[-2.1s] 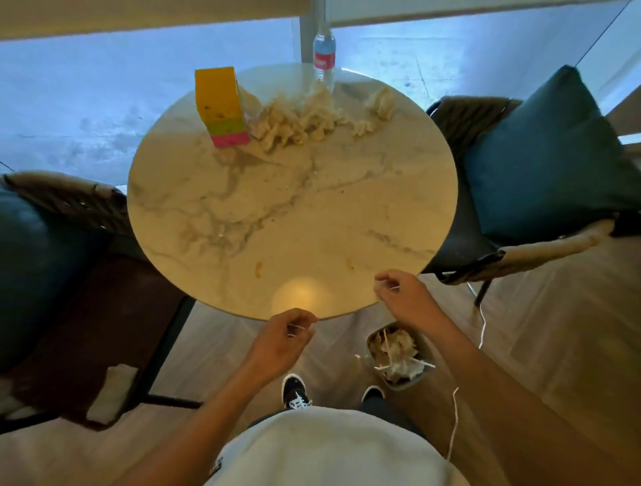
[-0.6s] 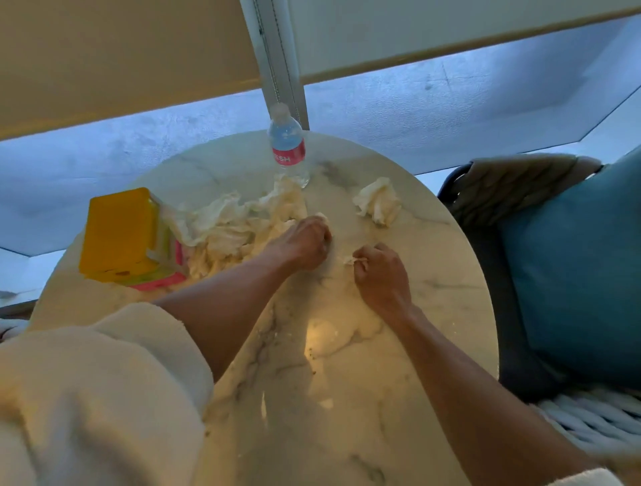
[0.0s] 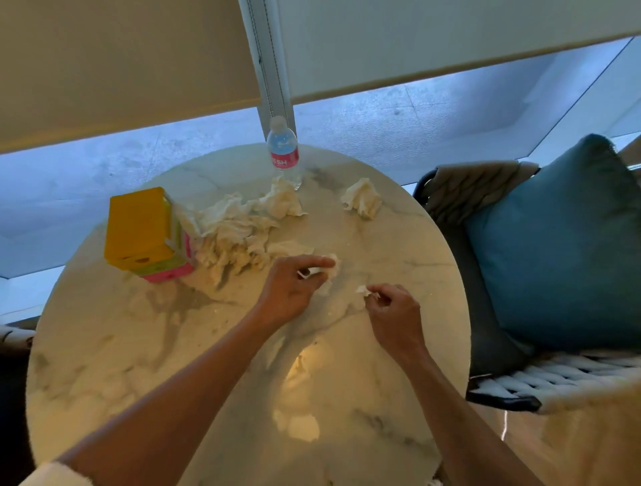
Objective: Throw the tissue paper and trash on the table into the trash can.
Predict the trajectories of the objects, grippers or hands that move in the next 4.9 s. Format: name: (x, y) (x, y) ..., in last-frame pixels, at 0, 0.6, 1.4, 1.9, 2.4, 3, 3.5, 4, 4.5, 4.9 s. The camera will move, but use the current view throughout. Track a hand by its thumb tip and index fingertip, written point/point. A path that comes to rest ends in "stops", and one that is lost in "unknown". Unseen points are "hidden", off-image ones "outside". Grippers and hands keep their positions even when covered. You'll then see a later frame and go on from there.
large crumpled white tissue: (324, 273) outside outside outside outside hidden hidden hidden hidden hidden
small crumpled tissue: (363, 292) outside outside outside hidden hidden hidden hidden hidden hidden
crumpled cream tissue: (288, 248) (288, 248) (288, 248) (288, 248) (288, 248) (288, 248) (288, 248) (288, 248) (288, 248) (306, 254)
left hand: (325, 274)/(335, 262) outside/(270, 465) outside outside outside outside outside outside (266, 307)/(270, 291) (293, 260)/(303, 245)
right hand: (368, 294)/(364, 287) outside/(367, 483) outside outside outside outside outside outside (340, 320)/(340, 299) (316, 240)/(322, 210)

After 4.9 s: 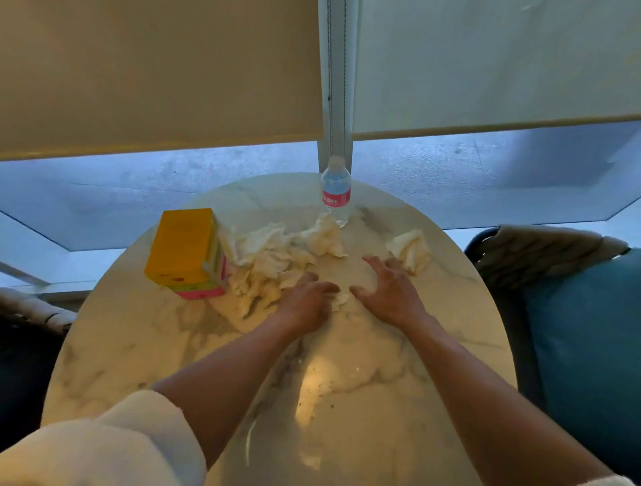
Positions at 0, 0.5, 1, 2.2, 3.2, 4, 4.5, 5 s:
crumpled cream tissue: (339, 298) (318, 312) (244, 389) outside outside hidden hidden hidden
crumpled white tissue piece: (325, 238) (329, 238) (331, 299) outside hidden hidden hidden hidden
left hand: (325, 303)/(337, 288) (307, 309)/(316, 300) (243, 389)/(246, 386) outside outside outside outside (234, 469)/(247, 456)
right hand: (352, 287)/(364, 256) (328, 257)/(329, 244) (342, 313)/(335, 311) outside outside outside outside (377, 430)/(371, 410)

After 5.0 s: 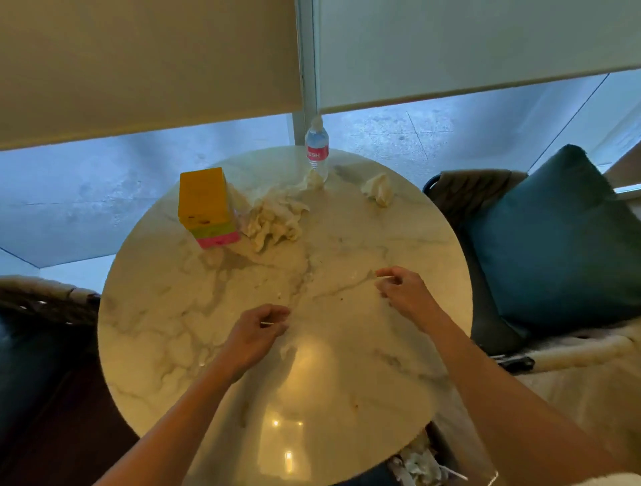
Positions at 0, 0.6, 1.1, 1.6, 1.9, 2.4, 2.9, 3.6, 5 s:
crumpled tissue wad: (378, 189) (372, 187) (336, 215) (320, 234) (309, 269) (318, 404) outside outside hidden
small cream tissue piece: hidden hidden (363, 182) (358, 197) (351, 235) (399, 396) outside outside hidden
left hand: (285, 325)/(293, 314) (330, 192)/(333, 188) (333, 203)/(335, 205) (317, 224)/(311, 220) (305, 263)/(298, 262) (307, 414)/(311, 393) outside outside (363, 462)/(368, 460)
right hand: (379, 285)/(373, 277) (376, 179)/(378, 180) (343, 206)/(340, 206) (368, 202)/(364, 202) (358, 244)/(353, 241) (400, 395)/(398, 397) outside outside (420, 484)/outside

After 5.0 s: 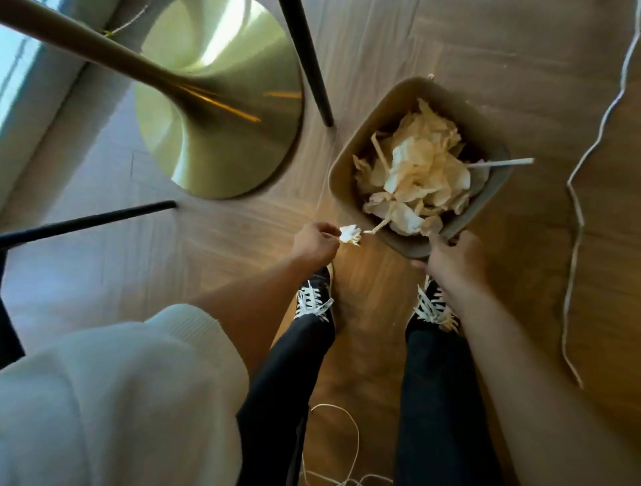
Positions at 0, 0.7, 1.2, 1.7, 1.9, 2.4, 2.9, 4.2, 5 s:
small white tissue scrap: (350, 234) (366, 241) (325, 233) hidden hidden hidden hidden hidden hidden
left hand: (331, 241)/(342, 234) (356, 237)/(358, 238) (325, 241)/(325, 234) (373, 272)/(387, 268) (329, 386)/(344, 409) unknown
right hand: (432, 233)/(448, 232) (429, 226)/(434, 227) (429, 267)/(441, 259) (445, 305)/(438, 283) (445, 379)/(427, 336) unknown

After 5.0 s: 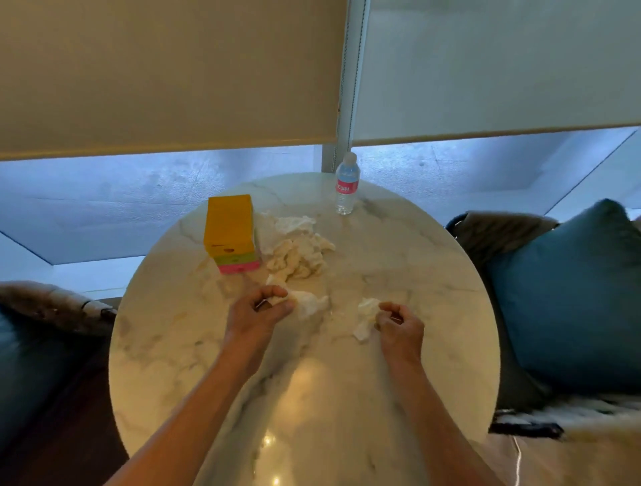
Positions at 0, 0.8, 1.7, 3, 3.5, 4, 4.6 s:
long white tissue: (301, 301) outside outside hidden hidden hidden hidden
crumpled white tissue: (367, 318) outside hidden hidden hidden hidden hidden
twisted white tissue: hidden hidden hidden hidden hidden (302, 248) (319, 262)
left hand: (293, 306)/(287, 297) outside outside outside (250, 361)/(259, 350) (273, 297)/(283, 285) (277, 298)/(275, 280)
right hand: (381, 317)/(377, 307) outside outside outside (297, 341)/(297, 315) (302, 255)/(303, 234) (329, 271)/(326, 269)

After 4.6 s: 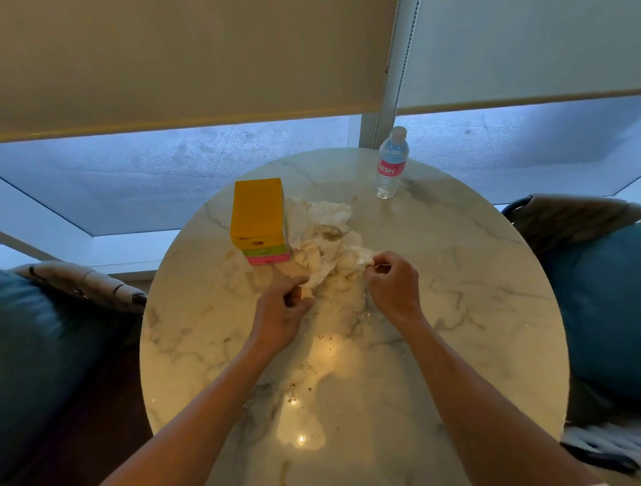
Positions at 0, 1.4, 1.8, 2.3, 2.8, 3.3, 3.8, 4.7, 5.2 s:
crumpled beige tissue: (316, 271) outside outside hidden hidden hidden hidden hidden hidden
twisted white tissue: (359, 258) outside outside outside hidden hidden hidden hidden hidden
thin tissue strip: hidden hidden hidden hidden hidden hidden (314, 313) (307, 288) (280, 438)
twisted cream tissue: hidden hidden hidden hidden hidden (350, 294) (350, 294) (347, 283) (401, 412)
left hand: (311, 298)/(309, 276) outside outside outside outside outside (286, 409)/(295, 395) (301, 293)/(308, 286) (279, 425)/(294, 426)
right hand: (370, 268)/(366, 265) outside outside outside outside outside (369, 417)/(363, 396) (351, 292)/(344, 292) (406, 435)/(409, 415)

